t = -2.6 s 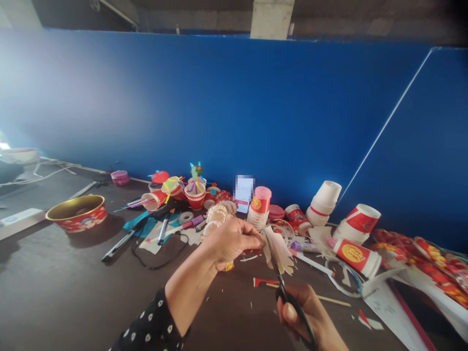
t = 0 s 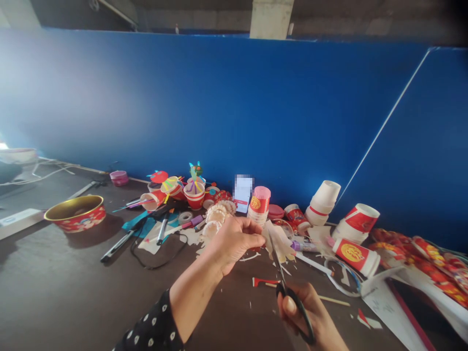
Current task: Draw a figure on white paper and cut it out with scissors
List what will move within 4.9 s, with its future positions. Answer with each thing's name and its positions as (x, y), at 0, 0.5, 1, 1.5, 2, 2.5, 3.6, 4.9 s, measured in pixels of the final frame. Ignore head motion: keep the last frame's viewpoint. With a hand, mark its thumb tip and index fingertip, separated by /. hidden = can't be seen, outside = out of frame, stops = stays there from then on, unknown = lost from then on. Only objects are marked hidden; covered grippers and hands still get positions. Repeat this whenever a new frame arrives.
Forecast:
white paper cutout figure: (277, 241) (277, 240) (277, 239) (273, 232) (272, 229) (271, 229) (268, 227) (268, 227)
left hand: (267, 241)/(262, 234) (267, 240)/(262, 234) (266, 239)/(261, 234) (261, 230)/(257, 229) (261, 229)/(257, 230) (261, 230)/(255, 229) (259, 226)/(252, 224) (259, 227)/(252, 224)

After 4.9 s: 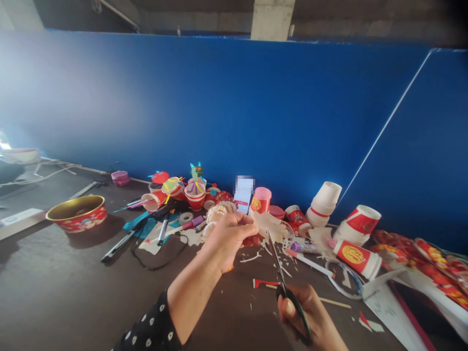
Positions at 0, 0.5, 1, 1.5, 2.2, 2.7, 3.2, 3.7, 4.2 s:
black-handled scissors: (283, 288) (283, 287) (284, 282) (297, 278) (312, 276) (314, 277) (314, 268) (289, 283) (287, 290)
white paper cutout figure: (269, 228) (269, 227) (265, 224) (271, 230) (283, 271) (284, 277) (286, 257) (286, 246) (286, 251)
left hand: (261, 228)/(253, 225) (261, 227)/(253, 225) (260, 226)/(249, 224) (265, 231)/(256, 227) (282, 243)/(281, 250) (282, 267)/(282, 264) (279, 249)/(279, 251) (275, 243)/(271, 243) (277, 244)/(277, 245)
right hand: (281, 299)/(286, 322) (283, 301)/(282, 318) (282, 298)/(278, 317) (285, 288)/(283, 305) (292, 278)/(295, 294) (294, 275)/(297, 291) (307, 270)/(296, 286) (284, 281)/(276, 303) (283, 295)/(273, 310)

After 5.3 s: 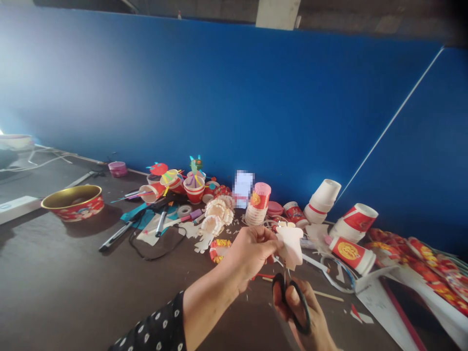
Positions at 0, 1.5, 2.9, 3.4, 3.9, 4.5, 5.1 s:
black-handled scissors: (287, 285) (285, 286) (284, 285) (293, 281) (305, 265) stops
white paper cutout figure: (290, 245) (287, 245) (281, 248) (272, 247) (270, 267) (283, 251) (288, 247)
left hand: (285, 242)/(279, 248) (277, 243)/(275, 245) (271, 242)/(268, 241) (265, 237)/(263, 238) (271, 253)/(273, 252) (281, 254)/(276, 257) (284, 246)/(279, 251)
right hand: (290, 291)/(276, 303) (284, 290)/(280, 310) (281, 291)/(280, 311) (286, 288)/(286, 310) (293, 272)/(287, 280) (289, 265)/(289, 276) (288, 266)/(289, 279)

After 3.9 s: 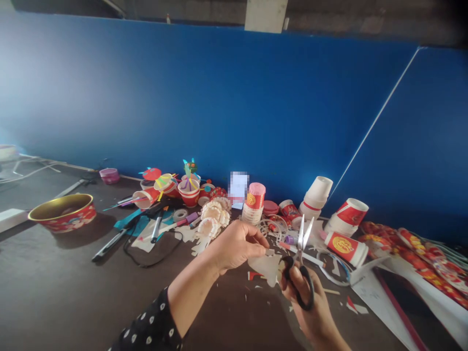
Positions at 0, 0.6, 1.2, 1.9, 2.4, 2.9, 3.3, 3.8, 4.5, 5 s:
black-handled scissors: (300, 261) (304, 262) (303, 263) (302, 265) (299, 265) (294, 268) (289, 271) (285, 270) stops
white paper cutout figure: (266, 265) (279, 249) (283, 245) (280, 245) (279, 247) (275, 247) (274, 250) (267, 249) (262, 247) (262, 248)
left hand: (266, 251)/(269, 251) (276, 252)/(271, 255) (278, 244)/(274, 249) (273, 242)/(273, 253) (279, 248)/(274, 253) (278, 249)/(275, 246) (277, 243)/(273, 242) (271, 234)/(266, 232) (270, 239)/(271, 238) (271, 239)/(273, 239)
right hand: (289, 269)/(283, 277) (285, 262)/(285, 273) (284, 263)/(285, 276) (283, 263)/(283, 275) (281, 264)/(282, 278) (277, 265)/(281, 286) (271, 272)/(277, 291) (278, 272)/(273, 292) (280, 280)/(273, 297) (281, 279)/(275, 296)

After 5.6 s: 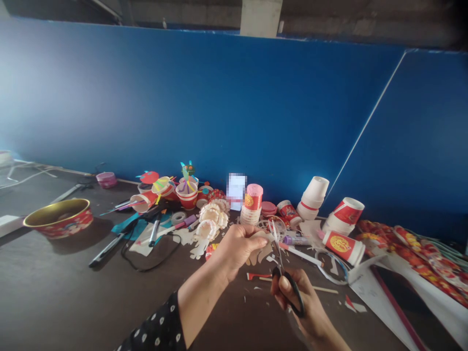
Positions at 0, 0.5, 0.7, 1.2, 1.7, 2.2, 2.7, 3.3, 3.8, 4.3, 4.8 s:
black-handled scissors: (282, 272) (283, 272) (283, 272) (284, 273) (281, 272) (282, 269) (295, 267) (296, 265) (297, 264) (302, 261) (301, 264)
white paper cutout figure: (260, 250) (259, 250) (259, 250) (258, 249) (255, 247) (262, 249) (271, 257) (274, 253) (275, 251) (270, 243) (273, 245)
left hand: (269, 241)/(273, 241) (269, 240)/(271, 243) (269, 240)/(270, 243) (268, 240)/(270, 242) (267, 239)/(262, 242) (263, 237)/(260, 233) (270, 237)/(269, 242) (270, 239)/(268, 244) (275, 250)/(269, 253) (270, 252)/(269, 251) (273, 255)/(275, 254)
right hand: (279, 278)/(274, 298) (280, 278)/(277, 299) (281, 278)/(279, 300) (283, 280)/(282, 301) (278, 280)/(283, 303) (275, 273)/(273, 292) (276, 269)/(283, 288) (279, 266)/(285, 285) (280, 263)/(285, 281) (286, 262)/(288, 276) (283, 262)/(284, 272)

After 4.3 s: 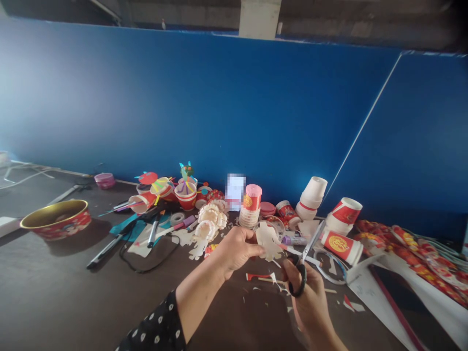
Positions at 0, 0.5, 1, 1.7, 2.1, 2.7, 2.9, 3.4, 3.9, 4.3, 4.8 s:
black-handled scissors: (301, 261) (300, 263) (301, 261) (303, 261) (303, 261) (303, 259) (302, 259) (301, 260) (298, 260) (303, 259) (271, 272)
white paper cutout figure: (268, 243) (272, 245) (268, 240) (277, 242) (276, 241) (278, 243) (278, 243) (276, 243) (274, 245) (271, 246) (253, 217)
left hand: (268, 252)/(267, 251) (272, 255)/(274, 254) (271, 256)/(276, 250) (275, 246)/(271, 250) (278, 257)/(270, 260) (271, 261)/(273, 260) (266, 259)/(276, 253) (269, 245)/(268, 250) (269, 245)/(267, 247) (265, 247)/(264, 250) (256, 224)/(254, 228)
right hand: (284, 262)/(286, 276) (282, 262)/(282, 272) (284, 261)/(284, 270) (285, 261)/(286, 270) (286, 260)/(286, 269) (287, 258)/(287, 266) (287, 257)/(286, 261) (285, 258)/(284, 262) (282, 261)/(283, 265) (287, 257)/(286, 265) (260, 281)/(264, 299)

